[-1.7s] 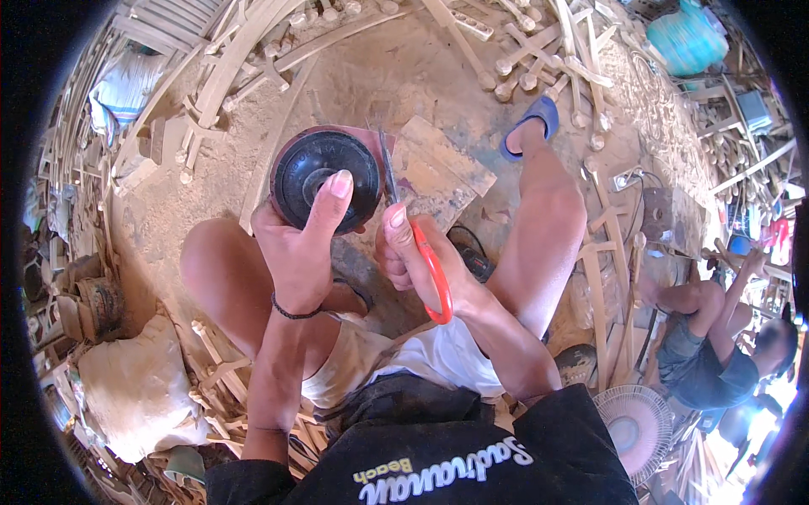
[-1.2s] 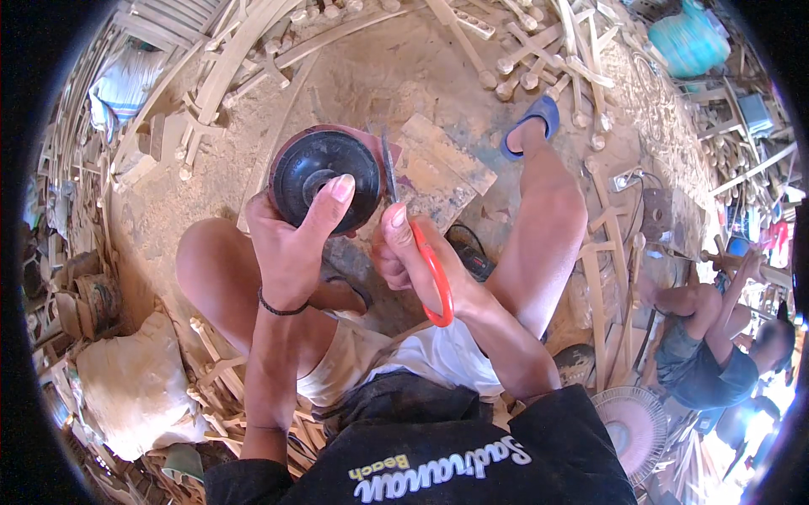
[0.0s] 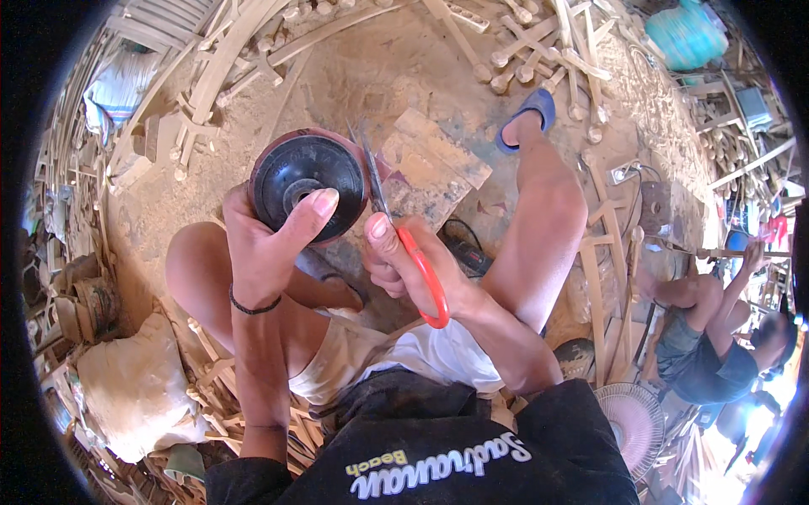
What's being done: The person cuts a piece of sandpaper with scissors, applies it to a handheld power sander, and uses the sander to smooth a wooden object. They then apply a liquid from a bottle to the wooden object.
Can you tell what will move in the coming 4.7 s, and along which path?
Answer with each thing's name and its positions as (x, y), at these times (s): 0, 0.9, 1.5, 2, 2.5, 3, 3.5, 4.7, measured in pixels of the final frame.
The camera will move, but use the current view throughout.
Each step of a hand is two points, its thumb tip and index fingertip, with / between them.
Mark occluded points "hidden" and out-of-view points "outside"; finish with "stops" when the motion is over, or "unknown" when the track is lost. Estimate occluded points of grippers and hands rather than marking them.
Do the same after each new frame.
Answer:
red-handled scissors: (391, 222) (384, 222) (377, 224) (374, 226) (376, 232) (376, 227) (373, 236) (373, 234)
black backing disc with sandpaper: (310, 187) (306, 195) (303, 199) (303, 204) (304, 211) (305, 209) (298, 213) (301, 216)
left hand: (327, 191)/(322, 179) (326, 203)/(314, 187) (319, 209)/(316, 186) (317, 212)/(314, 183) (321, 220)/(316, 187) (319, 213)/(316, 186) (312, 221)/(308, 186) (317, 220)/(315, 191)
right hand: (375, 212)/(398, 265) (373, 214)/(390, 265) (364, 222)/(383, 266) (365, 225)/(388, 270) (373, 233)/(372, 270) (368, 226)/(388, 268) (368, 238)/(377, 276) (382, 236)/(375, 281)

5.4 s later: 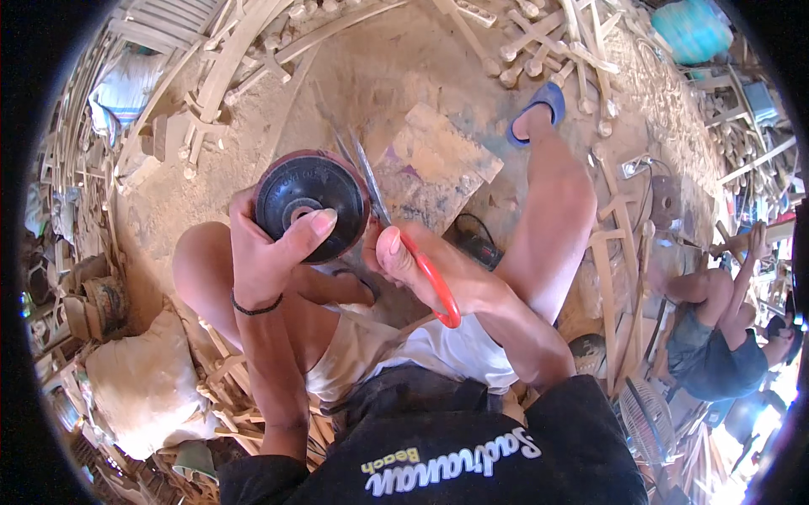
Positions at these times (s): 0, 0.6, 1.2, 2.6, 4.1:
red-handled scissors: (389, 227) (383, 214) (464, 175) (624, 285) hidden
black backing disc with sandpaper: (312, 207) (310, 201) (320, 217) (286, 217) (373, 224)
handheld power sander: (478, 249) (478, 249) hidden hidden (493, 259)
left hand: (326, 214)/(322, 182) (330, 210)/(323, 175) (306, 223)/(335, 204) (331, 257)/(211, 180) (188, 243)/(188, 247)
right hand: (388, 235)/(391, 273) (389, 213)/(397, 279) (429, 181)/(415, 208) (614, 292)/(607, 285) (485, 240)/(494, 249)

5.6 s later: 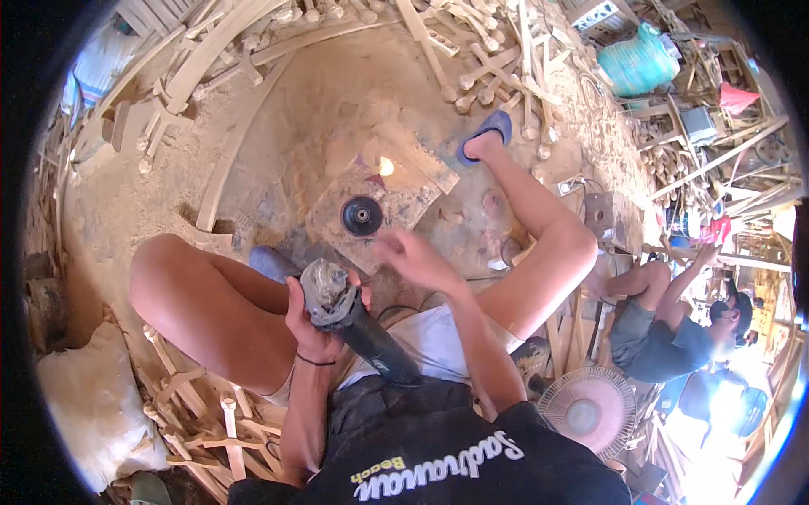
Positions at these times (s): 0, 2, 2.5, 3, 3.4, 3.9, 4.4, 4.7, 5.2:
black backing disc with sandpaper: (362, 216) (420, 249) (436, 245) (426, 269) (422, 272) (423, 241) (456, 204) (467, 213) (458, 217)
handheld power sander: (358, 326) (385, 313) (396, 306) (392, 314) (385, 314) (394, 292) (434, 245) (442, 254) (419, 241)
left hand: (282, 275)/(346, 270) (367, 253)/(386, 250) (369, 252)/(395, 247) (370, 262)/(404, 249) (359, 270)/(401, 255) (350, 248)/(367, 241) (139, 338)/(110, 316) (97, 359)/(87, 340) (162, 145)/(164, 143)
right hand: (374, 258)/(380, 242) (461, 238)/(442, 255) (454, 248)/(462, 242) (426, 307)/(408, 230) (397, 290)/(409, 235) (376, 338)/(385, 317) (419, 249)/(437, 252) (445, 237)/(460, 244) (322, 178)/(327, 155)

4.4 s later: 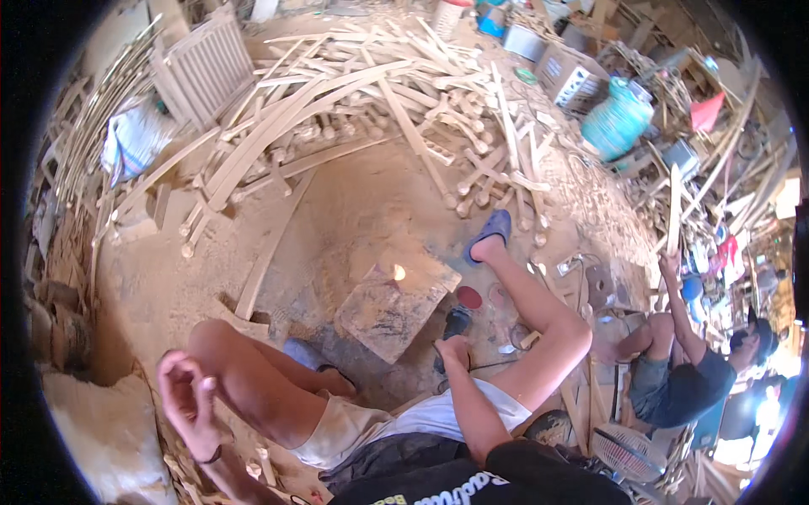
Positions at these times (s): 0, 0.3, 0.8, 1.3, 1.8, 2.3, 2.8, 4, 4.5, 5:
wooden toy sword: (259, 139) (259, 139) (259, 139) (255, 165) (256, 175) (255, 193) (241, 208) (239, 239) (269, 215) (269, 215)
wooden toy sword: (252, 130) (252, 130) (252, 130) (249, 156) (253, 168) (267, 188) (257, 204) (367, 145) hidden hidden
left hand: (208, 373)/(186, 351) (153, 384)/(144, 368) (215, 235)/(216, 233) (227, 233)/(203, 209) (228, 241)/(221, 233) (244, 260)/(261, 264) (241, 268)/(257, 266) (250, 361)/(237, 343) (241, 336)/(234, 328) (263, 193)/(257, 179)
right hand: (439, 340)/(456, 342) (461, 328)/(476, 333) (353, 280)/(356, 261) (352, 288)/(356, 272) (350, 289)/(354, 281) (351, 287)/(355, 284) (349, 287)/(353, 286) (345, 210)/(348, 216) (369, 230)/(372, 224) (360, 301)/(362, 288)

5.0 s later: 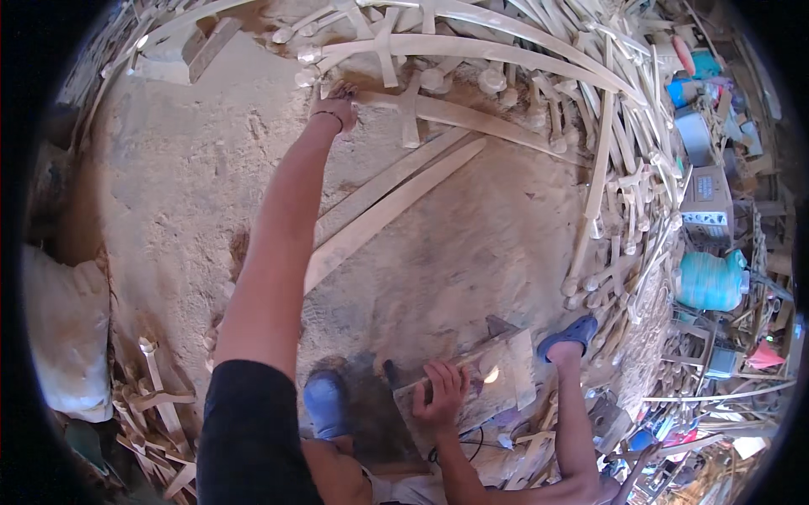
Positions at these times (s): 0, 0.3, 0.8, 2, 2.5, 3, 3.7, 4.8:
wooden toy sword: (455, 116) (458, 141) (420, 162) (424, 266) stops
wooden toy sword: (468, 48) (468, 48) (468, 48) (468, 48) (466, 70) (478, 121) (483, 150) (421, 240)
wooden toy sword: hidden hidden hidden (397, 20) (397, 20) (397, 20) (397, 20) (380, 27)
left hand: (353, 111)/(355, 84) (346, 148)/(346, 141) (270, 172)/(286, 153) (400, 62)/(390, 66) (362, 121)/(349, 82) (440, 189)/(419, 187) (433, 233)/(422, 203) (317, 80)/(301, 54)

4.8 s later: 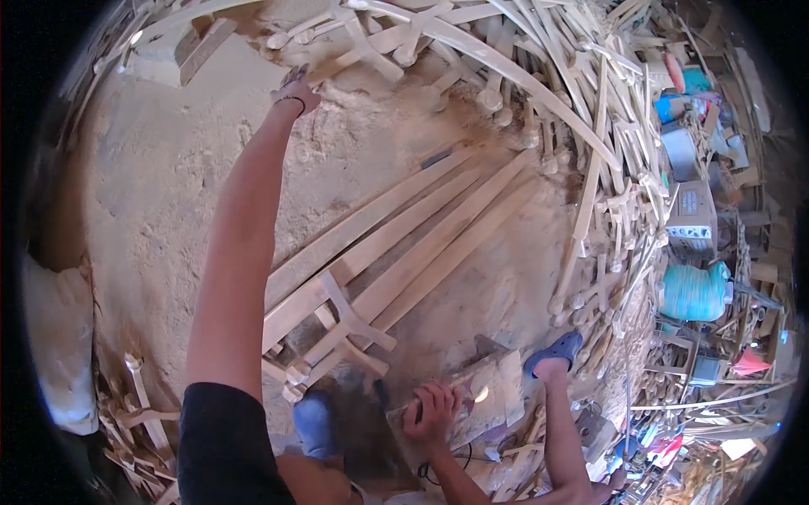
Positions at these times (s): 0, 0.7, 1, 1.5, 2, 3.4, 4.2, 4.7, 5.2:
wooden toy sword: (389, 39) (404, 90) (419, 168) (335, 237) stops
wooden toy sword: (490, 57) (490, 57) (490, 57) (464, 214) (450, 263) hidden hidden hidden hidden
wooden toy sword: hidden outside outside outside outside outside (413, 36) (424, 185) (367, 194)
wooden toy sword: (202, 9) (202, 9) (202, 9) (202, 9) (202, 9) (202, 9) (202, 9) (202, 9) (163, 30)
left hand: (319, 90)/(304, 61) (351, 170)/(338, 159) (376, 287)/(352, 277) (332, 246)/(315, 197) (325, 315)/(309, 286) (224, 206)/(197, 194) (222, 194)/(196, 184) stops

